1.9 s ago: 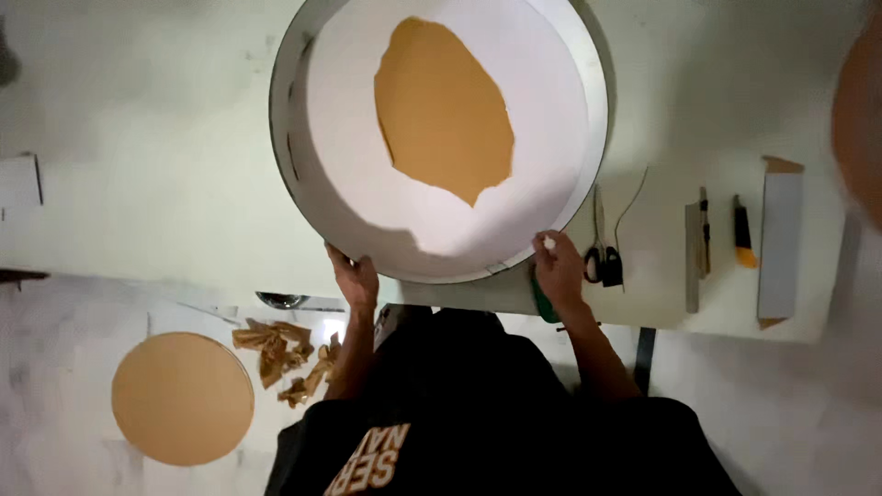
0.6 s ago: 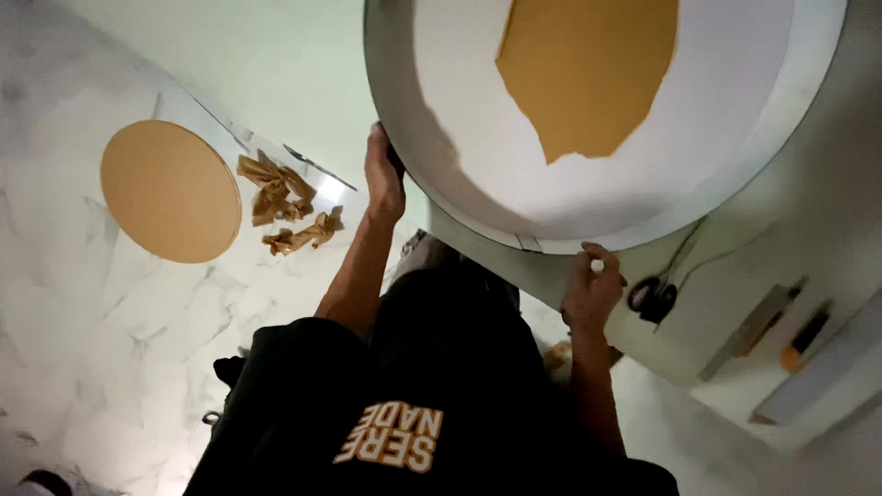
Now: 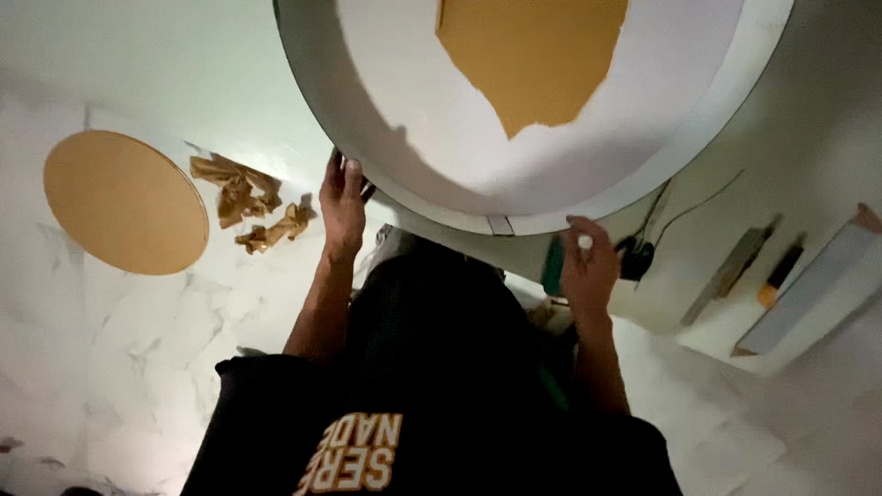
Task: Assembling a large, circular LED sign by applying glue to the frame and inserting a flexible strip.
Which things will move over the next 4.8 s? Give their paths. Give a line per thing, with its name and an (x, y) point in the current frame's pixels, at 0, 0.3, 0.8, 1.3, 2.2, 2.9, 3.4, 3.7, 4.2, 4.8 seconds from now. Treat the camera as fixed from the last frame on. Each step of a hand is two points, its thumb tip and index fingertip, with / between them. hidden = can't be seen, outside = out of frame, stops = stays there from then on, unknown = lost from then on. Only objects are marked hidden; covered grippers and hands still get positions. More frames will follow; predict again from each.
large round white sign frame with brown paper patch: (531, 48) (526, 70) (523, 88) (518, 114) (510, 121) (508, 129) (508, 131) (506, 133) stops
small white glue bottle: (584, 242) (564, 202) (521, 186) (506, 192) (501, 202) (492, 206) (493, 204) (512, 195) (502, 197) (499, 200)
left hand: (356, 155)/(340, 140) (395, 176)/(351, 143) (415, 193)/(361, 161) (432, 215)/(397, 199) (435, 233)/(420, 238) (442, 239)/(416, 254) (445, 237)/(419, 250) (444, 235)/(418, 250) (442, 237)/(419, 248) (449, 232)/(413, 244)
right hand: (571, 232)/(571, 223) (549, 211)/(561, 194) (515, 195)/(518, 176) (513, 193)/(510, 176) (512, 207)/(504, 190) (503, 211)/(496, 200) (503, 205)/(498, 194) (524, 197)/(516, 182) (514, 197)/(506, 184) (510, 202)/(502, 190)

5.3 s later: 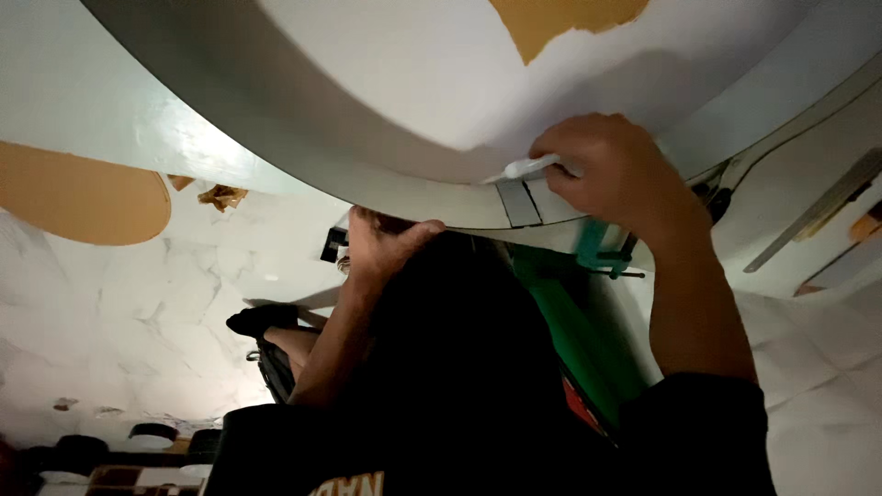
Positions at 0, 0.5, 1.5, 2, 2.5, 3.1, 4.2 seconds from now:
large round white sign frame with brown paper patch: (524, 48) (522, 55) (521, 36) (524, 29) (527, 18) (527, 7) outside
small white glue bottle: (528, 167) (551, 155) (608, 114) (607, 116) (601, 118) (603, 113) (605, 108)
left hand: (451, 221)/(410, 230) (450, 214)/(394, 236) (351, 187)/(333, 151) (360, 187)/(332, 143) (291, 168)/(254, 144) (291, 161)/(221, 127) (193, 113)/(199, 104)
right hand: (544, 163)/(535, 141) (575, 156)/(559, 131) (620, 124)/(624, 92) (614, 126)/(618, 96) (612, 126)/(614, 98) (612, 124)/(612, 95) (614, 121)/(611, 90)

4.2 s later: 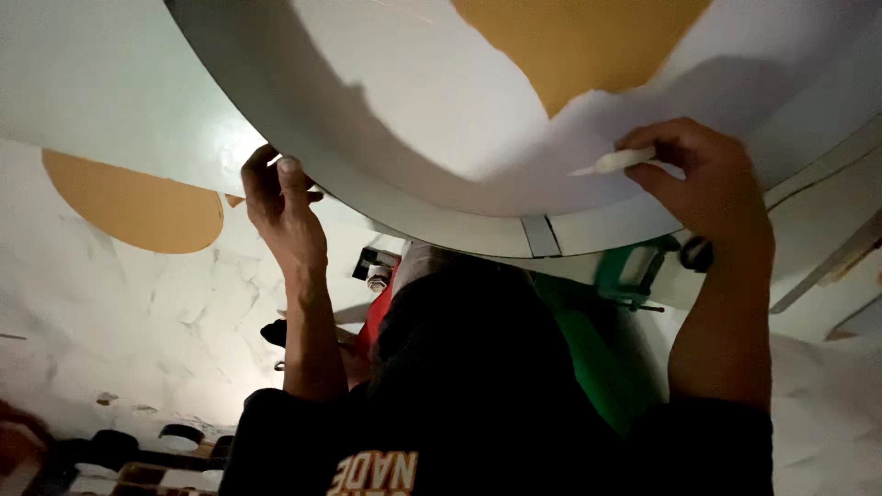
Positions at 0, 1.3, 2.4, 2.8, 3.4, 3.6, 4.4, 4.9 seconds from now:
large round white sign frame with brown paper patch: (558, 58) (556, 55) (557, 53) (551, 47) (546, 44) (548, 40) (547, 9) outside
small white glue bottle: (622, 161) (626, 160) (397, 155) (393, 163) (392, 161) (401, 166) (656, 229) outside
left hand: (284, 161)/(284, 151) (285, 158)/(290, 151) (288, 161)/(290, 148) (290, 161)/(290, 150) (291, 159)/(292, 147) (292, 160)/(292, 149) (293, 146)/(294, 138) (298, 162)/(298, 159)
right hand: (630, 173)/(627, 147) (630, 171)/(632, 151) (406, 168)/(397, 145) (394, 172)/(389, 152) (392, 171)/(385, 153) (403, 174)/(398, 157) (642, 236)/(648, 248) (876, 198)/outside

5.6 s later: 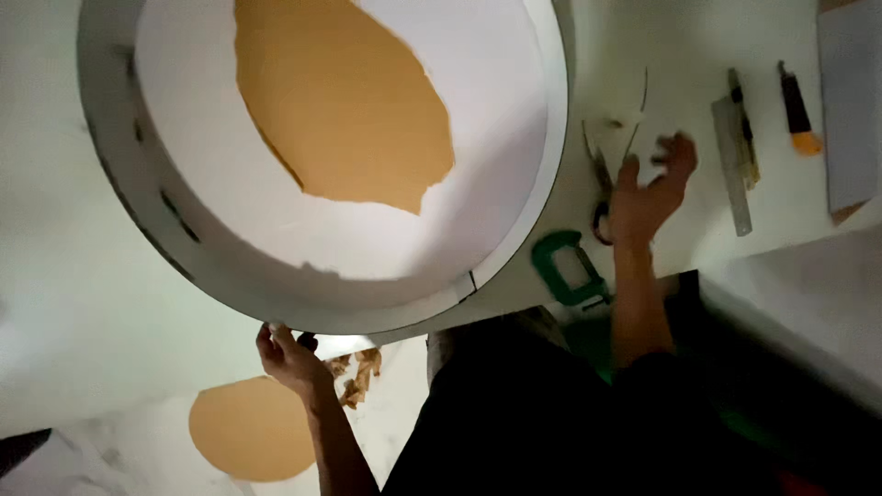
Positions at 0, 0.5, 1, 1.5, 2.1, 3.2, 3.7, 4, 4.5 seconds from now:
large round white sign frame with brown paper patch: (331, 110) (341, 107) (344, 121) (340, 133) (332, 131) (325, 133) (323, 125) (326, 131) (331, 123)
left hand: (271, 324)/(273, 322) (276, 325)/(287, 323) (276, 327)/(285, 321) (268, 308)/(241, 320) (281, 288)/(213, 319) (269, 275)/(198, 323) (277, 277)/(200, 315) (267, 277)/(206, 300) (255, 300)/(227, 272)
right hand: (631, 157)/(673, 134) (540, 212)/(548, 182) (545, 216)/(549, 183) (525, 197)/(559, 160) (506, 193)/(564, 155) (440, 240)/(456, 191) (445, 234)/(447, 214) (501, 198)/(525, 168) (523, 164)/(551, 147)

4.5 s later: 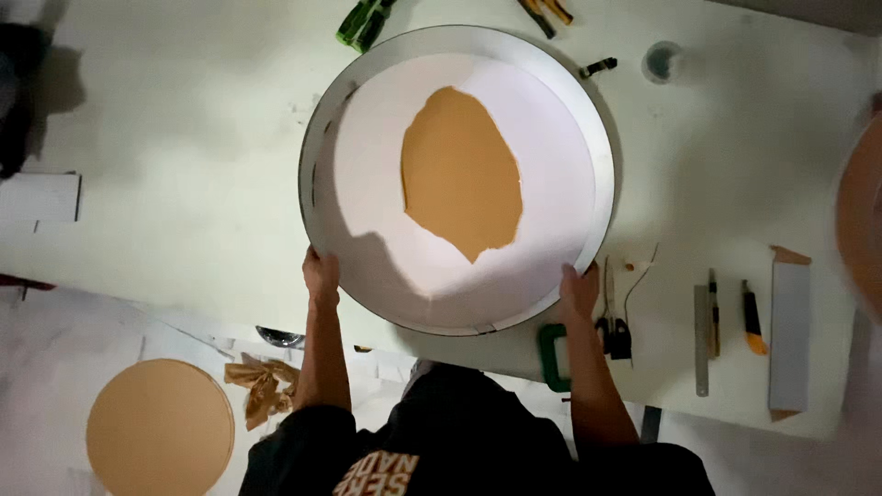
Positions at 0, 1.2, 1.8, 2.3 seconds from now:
large round white sign frame with brown paper patch: (456, 179) (451, 190) (452, 197) (444, 202)
left hand: (333, 263)/(320, 238) (386, 313)/(366, 306) (389, 323)/(378, 309) (377, 321)/(348, 311)
right hand: (563, 261)/(583, 263) (560, 267)/(565, 276) (555, 291)/(559, 280) (544, 304)/(527, 287)

